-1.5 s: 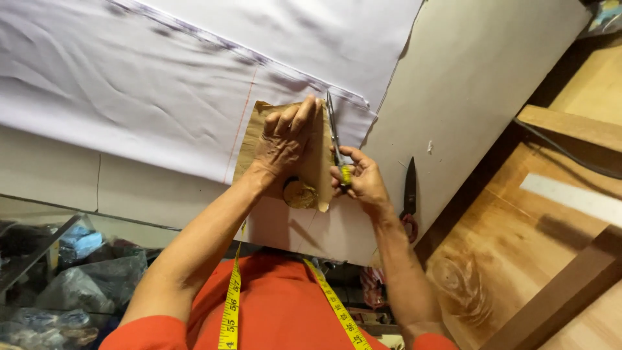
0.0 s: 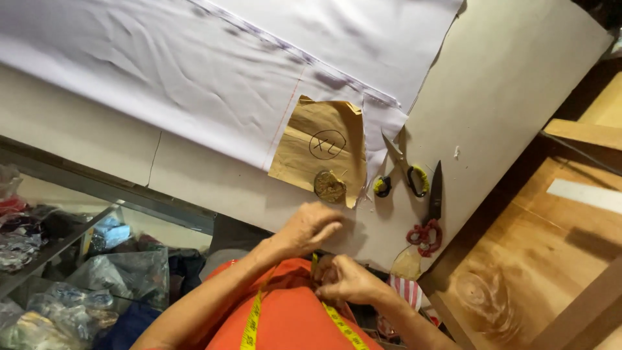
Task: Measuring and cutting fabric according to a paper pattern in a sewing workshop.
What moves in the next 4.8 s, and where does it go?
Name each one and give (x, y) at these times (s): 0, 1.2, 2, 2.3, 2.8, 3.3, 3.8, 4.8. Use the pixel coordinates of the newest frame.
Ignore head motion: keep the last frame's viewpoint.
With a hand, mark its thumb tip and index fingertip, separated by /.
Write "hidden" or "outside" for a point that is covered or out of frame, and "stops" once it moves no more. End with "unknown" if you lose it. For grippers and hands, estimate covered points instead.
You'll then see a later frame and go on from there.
yellow measuring tape: (328, 309) (314, 220) (289, 209) (306, 206) (309, 200) (304, 205) (308, 204) (332, 197)
left hand: (334, 224)/(344, 219) (289, 218)/(287, 215) (294, 105)/(289, 111) (272, 113)/(276, 108) (284, 118)/(298, 92) (290, 144)/(300, 125) (297, 128)/(306, 107) (303, 119)/(312, 98)
right hand: (317, 292)/(320, 284) (341, 228)/(331, 222) (317, 117)/(314, 122) (324, 108)/(323, 112) (321, 114)/(324, 106) (331, 112)/(330, 120) (327, 111)/(326, 115) (334, 117)/(348, 112)

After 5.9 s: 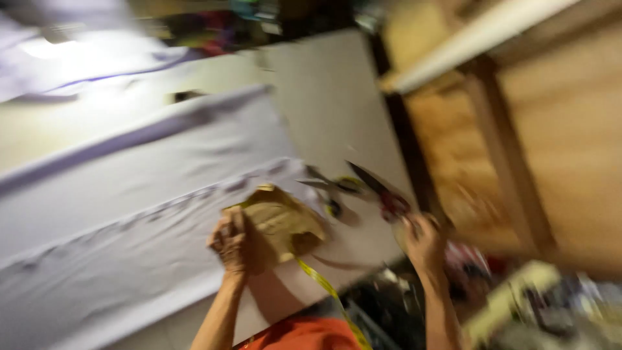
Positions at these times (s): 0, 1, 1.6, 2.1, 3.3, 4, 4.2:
yellow measuring tape: (319, 278) (314, 290) (284, 287) (327, 283) (292, 263) (292, 260) (294, 254)
small red tailor's chalk: hidden (484, 349) (425, 299) (363, 246) (220, 204) (238, 192) (253, 211)
left hand: (243, 226)/(238, 208) (287, 245)/(284, 233) (267, 243)/(261, 235) (247, 231)/(243, 213) (236, 225)/(230, 210) stops
right hand: (408, 218)/(409, 217) outside (480, 349)/outside (365, 249)/(365, 244) (225, 203)/(224, 201) (247, 192)/(247, 191) (259, 207)/(261, 208)

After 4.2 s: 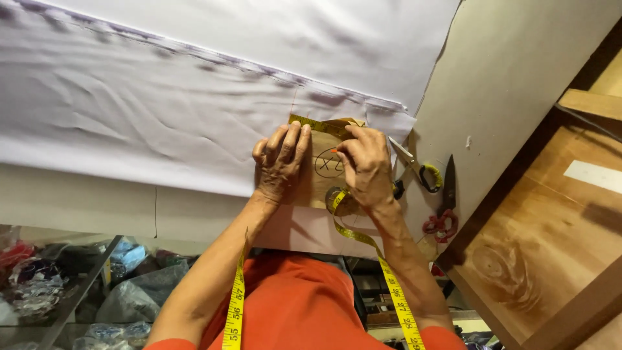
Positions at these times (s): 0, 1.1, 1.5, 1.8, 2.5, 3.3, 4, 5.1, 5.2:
yellow measuring tape: (350, 233) (308, 221) (314, 250) (299, 243) (279, 226) (282, 227) (283, 222) (284, 221) (283, 226)
small red tailor's chalk: (334, 151) (314, 229) (309, 276) (293, 255) (268, 231) (269, 234) hidden (271, 232) (271, 232)
left hand: (298, 149)/(309, 128) (303, 176)/(304, 187) (306, 179)/(304, 181) (310, 159)/(314, 155) (300, 134)/(299, 140) (304, 139)/(301, 143) (302, 133)/(299, 138) (301, 157)/(303, 141) (302, 157)/(304, 141)
right hand: (341, 148)/(342, 151) (320, 227)/(320, 222) (313, 276)/(313, 271) (290, 255)/(291, 251) (273, 234)/(270, 232) (273, 236)/(272, 235) (272, 232)/(272, 229) stops

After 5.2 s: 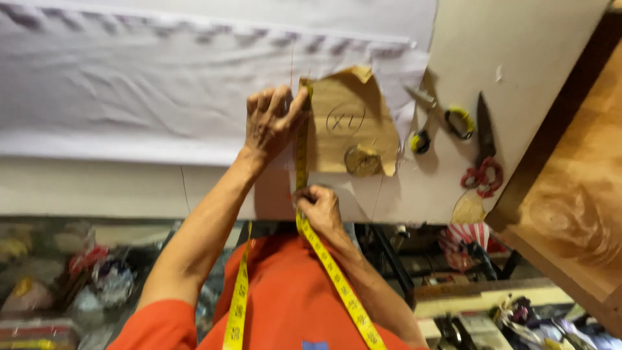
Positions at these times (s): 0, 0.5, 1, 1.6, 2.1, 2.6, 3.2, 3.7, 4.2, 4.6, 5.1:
yellow measuring tape: (301, 185) (300, 181) (299, 182) (306, 202) (304, 210) (301, 208) stops
small red tailor's chalk: (292, 195) (292, 195) (290, 196) (309, 185) (322, 81) (308, 71) (307, 72) (307, 71) (310, 73) (307, 72) (314, 69)
right hand: (297, 197)/(295, 193) (295, 196)/(293, 193) (294, 196)/(292, 193) (315, 185)/(316, 186) (327, 85)/(325, 78) (310, 72)/(310, 70) (311, 73)/(311, 74) (314, 72)/(311, 74) (311, 71)/(311, 72) (312, 74)/(314, 77) (316, 70)/(322, 81)

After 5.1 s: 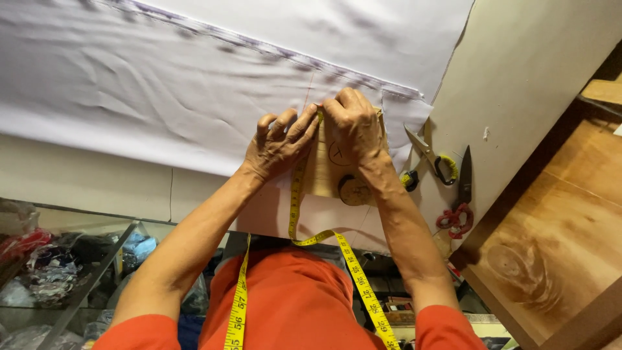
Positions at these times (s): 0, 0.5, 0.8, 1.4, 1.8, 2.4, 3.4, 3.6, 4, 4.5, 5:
yellow measuring tape: (294, 231) (292, 231) (292, 231) (291, 230) (292, 231) (296, 238) (292, 239) (306, 243) (375, 283) (425, 278) (425, 278)
small red tailor's chalk: (330, 104) (337, 103) (325, 106) (331, 89) (353, 121) (345, 123) (348, 78) (459, 171) (430, 330) hidden hidden
left hand: (309, 134)/(316, 118) (307, 134)/(315, 119) (306, 136)/(314, 121) (306, 134)/(315, 120) (306, 134)/(316, 119) (308, 138)/(318, 120) (308, 138)/(318, 118) (310, 138)/(322, 127) (325, 181)/(326, 179) (337, 304)/(357, 292) (322, 260)/(330, 245)
right hand: (330, 104)/(334, 115) (343, 108)/(344, 107) (329, 110)/(329, 109) (337, 94)/(334, 92) (360, 126)/(359, 122) (350, 128)/(350, 123) (346, 84)/(347, 85) (460, 175)/(466, 175) (426, 333)/(429, 331) outside (404, 339)/(407, 340)

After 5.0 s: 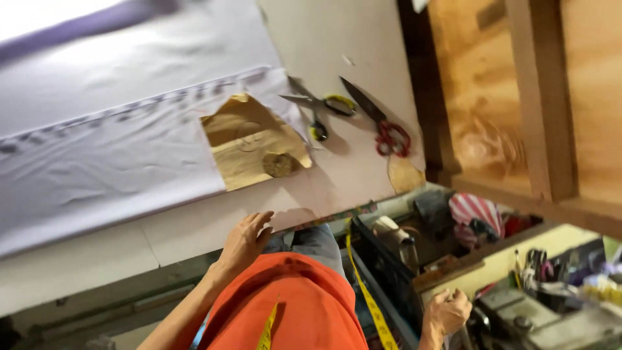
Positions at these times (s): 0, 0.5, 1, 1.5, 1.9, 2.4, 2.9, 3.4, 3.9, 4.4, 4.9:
yellow-handled scissors: (318, 106) (319, 104) (330, 117) (346, 76) (295, 96) (293, 79) (270, 47) (266, 45) (265, 42) (263, 50) (256, 60)
left hand: (270, 227)/(273, 213) (249, 153)/(242, 136) (251, 120)/(236, 93) (250, 113)/(234, 91) (250, 108)/(232, 88) (248, 106)/(231, 88) (241, 110)/(228, 88) (237, 102)/(226, 86) (237, 104)/(225, 85) (236, 110)/(227, 93) (220, 113)/(211, 102)
right hand: (446, 287)/(452, 287) (318, 131)/(323, 104) (330, 130)/(329, 104) (347, 92)/(336, 74) (299, 101)/(289, 92) (297, 77)/(283, 73) (271, 36)/(257, 47) (265, 27)/(254, 44) (263, 25)/(253, 41) (263, 36)/(250, 50) (256, 45)/(244, 58)

